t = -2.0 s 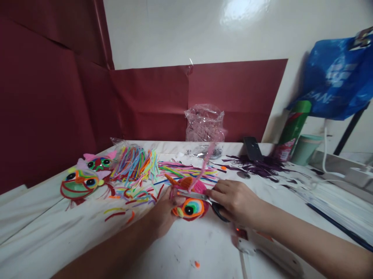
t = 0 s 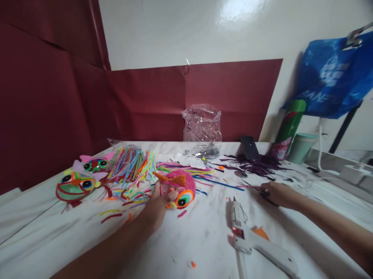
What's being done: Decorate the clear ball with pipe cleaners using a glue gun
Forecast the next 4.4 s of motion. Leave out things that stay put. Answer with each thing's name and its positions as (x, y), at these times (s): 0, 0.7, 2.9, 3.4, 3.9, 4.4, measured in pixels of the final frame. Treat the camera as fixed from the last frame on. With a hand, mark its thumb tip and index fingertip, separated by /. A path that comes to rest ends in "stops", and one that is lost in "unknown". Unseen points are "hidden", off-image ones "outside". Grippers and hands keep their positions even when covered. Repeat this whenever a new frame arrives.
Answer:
white hot glue gun: (244, 234) (244, 234) (244, 234) (244, 234) (244, 234) (243, 223)
long pink pipe cleaner: (251, 187) (263, 186) stops
left hand: (177, 191)/(169, 175) (184, 199)/(165, 173) (175, 185)/(171, 179) (176, 185)/(170, 181) (177, 187)/(170, 180) (183, 194)/(174, 182)
right hand: (261, 194)/(263, 197) (190, 197)/(189, 174) unknown

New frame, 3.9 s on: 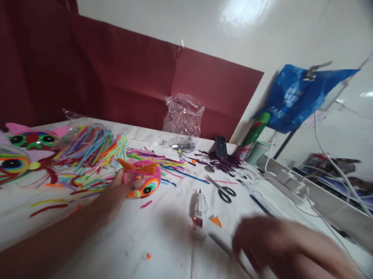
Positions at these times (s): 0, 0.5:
left hand: (143, 179)/(137, 170) (148, 187)/(140, 174)

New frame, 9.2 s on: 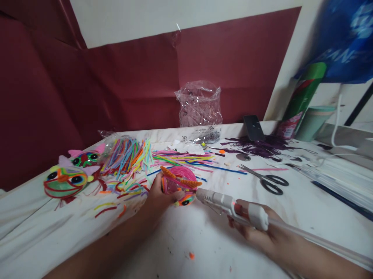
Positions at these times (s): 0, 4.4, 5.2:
white hot glue gun: (233, 208) (234, 199) hidden
left hand: (184, 192)/(174, 175) (174, 186)/(168, 170) (185, 202)/(173, 172)
right hand: (239, 223)/(236, 228) (251, 211)/(245, 208) (195, 193)/(194, 176)

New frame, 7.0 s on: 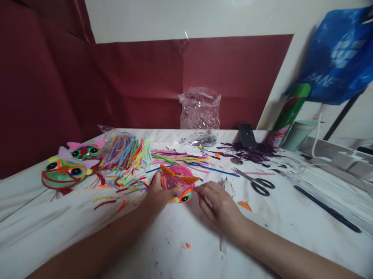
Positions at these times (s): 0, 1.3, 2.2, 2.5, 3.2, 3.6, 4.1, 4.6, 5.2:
left hand: (183, 189)/(173, 172) (184, 189)/(176, 174) (190, 193)/(172, 170) (192, 196)/(173, 170) (191, 193)/(173, 166) (192, 196)/(172, 169) (189, 189)/(176, 167) unknown
right hand: (202, 195)/(193, 196) (200, 197)/(189, 193) (198, 193)/(200, 188) (200, 195)/(200, 182) (200, 193)/(194, 175) (196, 193)/(195, 175) (202, 186)/(198, 177) (204, 183)/(204, 178) (199, 192)/(197, 177)

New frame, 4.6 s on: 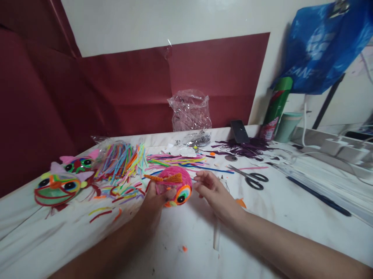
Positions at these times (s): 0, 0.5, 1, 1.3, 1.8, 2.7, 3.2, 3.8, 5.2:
right hand: (195, 184)/(196, 180) (190, 195)/(188, 180) (190, 189)/(190, 181) (187, 188)/(188, 181) (192, 189)/(191, 181) (189, 183)/(191, 181) (194, 178)/(195, 181) (197, 176)/(197, 185) (196, 176)/(200, 184)

